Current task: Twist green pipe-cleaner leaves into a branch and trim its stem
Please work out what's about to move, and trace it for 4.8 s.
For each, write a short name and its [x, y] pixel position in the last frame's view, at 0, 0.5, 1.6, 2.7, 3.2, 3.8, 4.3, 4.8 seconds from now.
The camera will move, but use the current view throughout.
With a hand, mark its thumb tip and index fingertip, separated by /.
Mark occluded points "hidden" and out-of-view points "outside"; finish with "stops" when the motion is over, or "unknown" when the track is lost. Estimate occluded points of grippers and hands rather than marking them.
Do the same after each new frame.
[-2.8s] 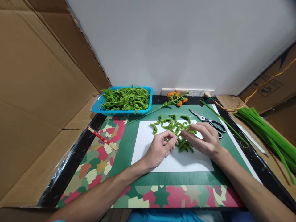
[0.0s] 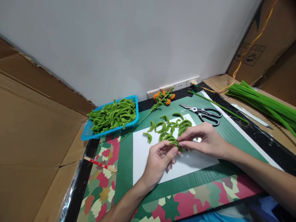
left hand: [178, 147]/[177, 148] [176, 149]/[175, 154] [177, 147]/[173, 147] [175, 146]/[176, 144] [175, 145]/[175, 147] [177, 148]/[178, 147] [173, 146]/[175, 149] [172, 147]/[173, 147]
right hand: [181, 145]/[178, 143] [180, 153]/[174, 147] [181, 148]/[183, 151] [179, 149]/[171, 143] [181, 147]/[176, 145] [179, 146]/[181, 146] [179, 146]/[177, 146] [179, 146]/[178, 150]

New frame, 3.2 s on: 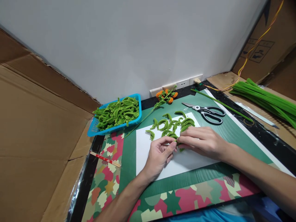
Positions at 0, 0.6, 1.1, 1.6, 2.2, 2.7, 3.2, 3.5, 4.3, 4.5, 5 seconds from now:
left hand: [177, 142]/[177, 144] [178, 145]/[179, 144] [175, 143]/[176, 146] [173, 144]/[175, 144] [174, 144]/[176, 143] [175, 142]/[175, 143] [176, 143]/[175, 147] [176, 142]/[175, 147] [174, 143]/[174, 144] [170, 145]/[174, 145] [175, 140]/[173, 142]
right hand: [183, 144]/[178, 142] [180, 143]/[182, 143] [180, 143]/[179, 143] [181, 143]/[179, 146] [181, 146]/[181, 149] [180, 145]/[182, 149] [186, 141]/[178, 141] [186, 144]/[178, 142] [174, 141]/[178, 146] [171, 141]/[175, 145] [175, 138]/[178, 143]

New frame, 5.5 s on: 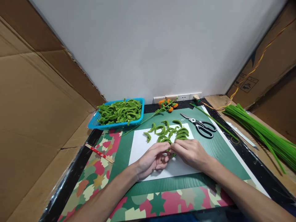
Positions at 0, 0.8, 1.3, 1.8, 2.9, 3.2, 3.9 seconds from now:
left hand: [170, 144]/[169, 152] [166, 151]/[168, 154] [171, 144]/[168, 150] [168, 145]/[165, 152] [169, 143]/[169, 148] [172, 143]/[168, 147] [170, 146]/[170, 149]
right hand: [174, 147]/[174, 151] [167, 143]/[174, 153] [172, 148]/[173, 152] [167, 143]/[170, 151] [172, 143]/[172, 148] [171, 144]/[170, 150] [173, 146]/[173, 151]

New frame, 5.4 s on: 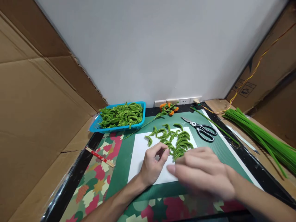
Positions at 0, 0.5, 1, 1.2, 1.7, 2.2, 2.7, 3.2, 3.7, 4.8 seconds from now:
small green pipe-cleaner leaf: [169, 149] [171, 148] [168, 145] [169, 146] [171, 148] [173, 148] [172, 149] [171, 145] [172, 147] [186, 166]
left hand: [169, 149]/[170, 154] [169, 147]/[170, 151] [169, 146]/[169, 149] [170, 148]/[172, 150] [171, 151]/[172, 152] [172, 150]/[171, 154] [170, 153]/[169, 158] [169, 149]/[168, 156] [172, 149]/[169, 157] [181, 169]/[183, 170]

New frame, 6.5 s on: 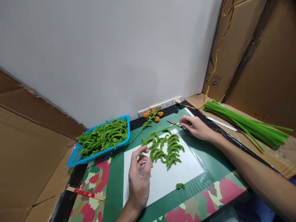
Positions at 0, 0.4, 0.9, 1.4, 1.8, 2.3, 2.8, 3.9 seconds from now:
long green pipe cleaner: [173, 126] [168, 137] [172, 132] [182, 132] [175, 134] [172, 153] [173, 158] [173, 162]
right hand: [181, 123]/[182, 126] [174, 136]/[173, 138] [174, 132]/[175, 136] [184, 134]/[179, 140] [178, 143]/[169, 139] [173, 146]/[168, 139] [170, 148]/[168, 144] [171, 141]/[165, 146]

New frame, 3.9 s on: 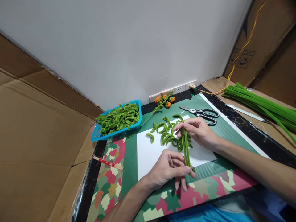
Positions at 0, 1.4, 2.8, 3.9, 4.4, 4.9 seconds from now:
left hand: [192, 169]/[190, 172] [192, 166]/[190, 168] [190, 160]/[193, 165] [192, 163]/[191, 169] stops
right hand: [183, 125]/[176, 129] [183, 125]/[178, 130] [182, 125]/[177, 129] [181, 125]/[178, 122] stops

